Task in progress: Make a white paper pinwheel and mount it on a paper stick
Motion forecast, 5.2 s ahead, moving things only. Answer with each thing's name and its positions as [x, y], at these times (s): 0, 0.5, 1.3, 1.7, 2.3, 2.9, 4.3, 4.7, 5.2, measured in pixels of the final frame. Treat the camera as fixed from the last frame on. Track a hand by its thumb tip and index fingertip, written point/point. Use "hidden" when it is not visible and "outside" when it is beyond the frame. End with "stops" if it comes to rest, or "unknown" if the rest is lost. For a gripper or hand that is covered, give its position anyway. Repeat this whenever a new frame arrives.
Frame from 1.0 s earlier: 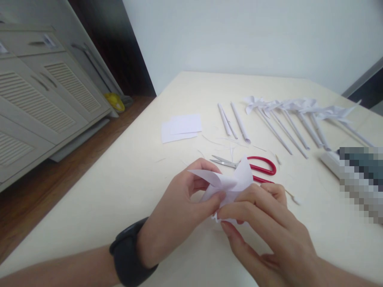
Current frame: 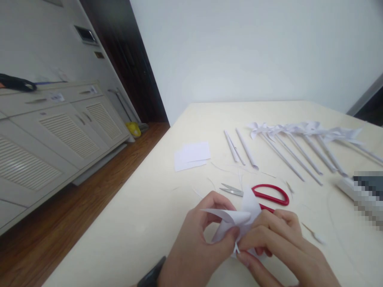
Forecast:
white paper pinwheel head: [239, 218] [237, 212] [235, 213] [233, 212] [236, 217] [240, 221] [248, 232] [248, 232] [246, 225]
left hand: [235, 227]/[237, 216] [236, 220]/[235, 210] [236, 217]/[232, 206] [234, 215]/[232, 206] [237, 222]/[233, 209] [237, 226]/[236, 215] [241, 235]/[239, 219] [244, 240]/[241, 224] [245, 220]/[233, 208]
right hand: [250, 247]/[252, 258] [247, 227]/[249, 232] [246, 228]/[246, 230] [246, 227]/[244, 228] [251, 229]/[250, 232] [254, 230]/[256, 235] [251, 238]/[251, 210] [251, 236]/[251, 207] [251, 236]/[254, 204]

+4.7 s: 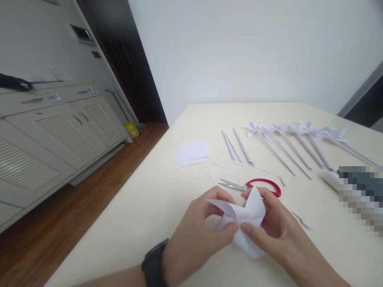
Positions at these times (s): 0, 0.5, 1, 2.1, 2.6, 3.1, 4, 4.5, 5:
white paper pinwheel head: [242, 219] [241, 214] [233, 206] [233, 212] [237, 223] [235, 224] [236, 222] [237, 216] [240, 212]
toothpick pin with paper tip: [282, 181] [282, 181] [282, 181] hidden [264, 189] hidden hidden hidden hidden
left hand: [239, 226]/[237, 212] [240, 210]/[230, 201] [231, 201]/[224, 192] [227, 208]/[228, 199] [230, 220]/[230, 207] [230, 225]/[234, 206] [240, 216]/[234, 205] [228, 216]/[231, 200] [223, 204]/[229, 189]
right hand: [245, 223]/[245, 199] [246, 224]/[248, 196] [278, 169]/[272, 165] [287, 172]/[286, 174] [269, 187]/[266, 175] [252, 230]/[237, 198] [255, 231]/[230, 212] [254, 226]/[246, 228] [258, 213]/[252, 215]

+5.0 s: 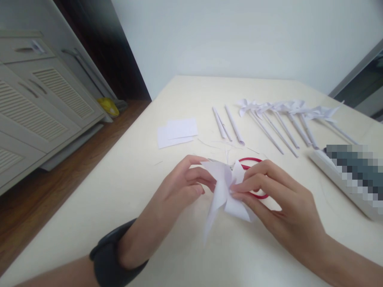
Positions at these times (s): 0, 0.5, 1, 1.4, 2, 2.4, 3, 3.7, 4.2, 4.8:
white paper pinwheel head: [226, 193] [222, 197] [225, 196] [242, 183] [248, 193] [249, 191] [267, 168] [259, 171] [255, 180] [257, 210]
rolled white paper stick: [218, 124] [218, 124] [218, 124] [218, 124] [218, 124] [220, 119] [223, 108] [212, 211] [210, 207] [205, 182]
rolled white paper stick: [224, 128] [224, 128] [224, 128] [224, 128] [224, 128] [216, 127] [205, 126] stops
left hand: [208, 185]/[215, 169] [226, 197]/[218, 176] [223, 192]/[216, 176] [182, 139]/[182, 133] [222, 119]/[223, 115] unknown
right hand: [246, 193]/[239, 195] [240, 195]/[232, 195] [241, 194]/[238, 197] [249, 177]/[255, 184] [251, 187]/[258, 190] [252, 184]/[257, 185] [270, 168]/[268, 174] [263, 163]/[267, 173] [255, 176]/[262, 183] [251, 198]/[262, 204]

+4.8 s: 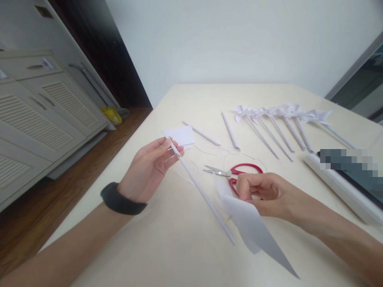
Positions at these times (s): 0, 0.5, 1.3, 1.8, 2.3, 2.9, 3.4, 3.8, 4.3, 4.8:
white paper pinwheel head: [247, 217] [255, 210] [251, 206] [239, 203] [246, 184] [244, 194] [243, 193] [222, 167] [205, 135] [215, 146]
rolled white paper stick: [200, 190] [203, 179] [202, 177] [200, 175] [213, 179] [208, 190] [210, 191] [202, 200] [187, 215] [192, 231]
left hand: [173, 141]/[177, 144] [171, 141]/[176, 144] [170, 142]/[173, 144] [171, 144]/[173, 143] [198, 169]/[203, 156] [211, 194]/[222, 199] [212, 192]/[223, 196] [198, 170]/[202, 169] [205, 161]/[205, 165] [215, 171]/[216, 178]
right hand: [241, 206]/[252, 211] [246, 204]/[256, 205] [245, 196]/[256, 201] [241, 193]/[252, 199] [247, 183]/[252, 199] [246, 196]/[252, 196] [240, 198]/[241, 198] [239, 188]/[241, 198] [208, 247]/[199, 219] [194, 270]/[191, 266]

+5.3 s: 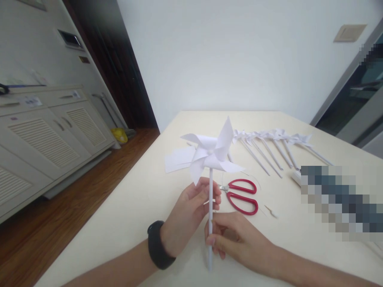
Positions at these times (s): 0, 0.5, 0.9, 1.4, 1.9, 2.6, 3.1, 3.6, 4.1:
white paper pinwheel head: [212, 153] [215, 152] [213, 151] [210, 146] [212, 144] [215, 141] [217, 141] stops
rolled white paper stick: [211, 215] [215, 213] [215, 212] [215, 204] [217, 203] [218, 201] stops
left hand: [213, 186]/[217, 190] [221, 201]/[221, 199] [219, 202]/[219, 199] [224, 206]/[224, 202] [225, 210]/[229, 206] [220, 200]/[229, 209] [222, 206]/[226, 213] [221, 205]/[226, 212] [221, 209]/[228, 211]
right hand: [210, 242]/[218, 251] [214, 239]/[223, 247] [214, 245]/[221, 252] [217, 236]/[226, 245] [217, 230]/[224, 241] [218, 229]/[227, 246] stops

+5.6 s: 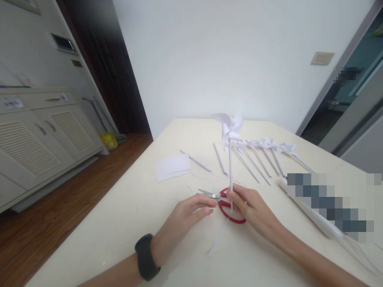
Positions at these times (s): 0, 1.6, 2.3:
white paper pinwheel head: [230, 128] [292, 150] [292, 150]
left hand: [212, 208]/[218, 206] [211, 220]/[219, 220] [201, 211]/[210, 213]
right hand: [232, 191]/[233, 205] [270, 166]/[270, 164] [221, 210]/[222, 214]

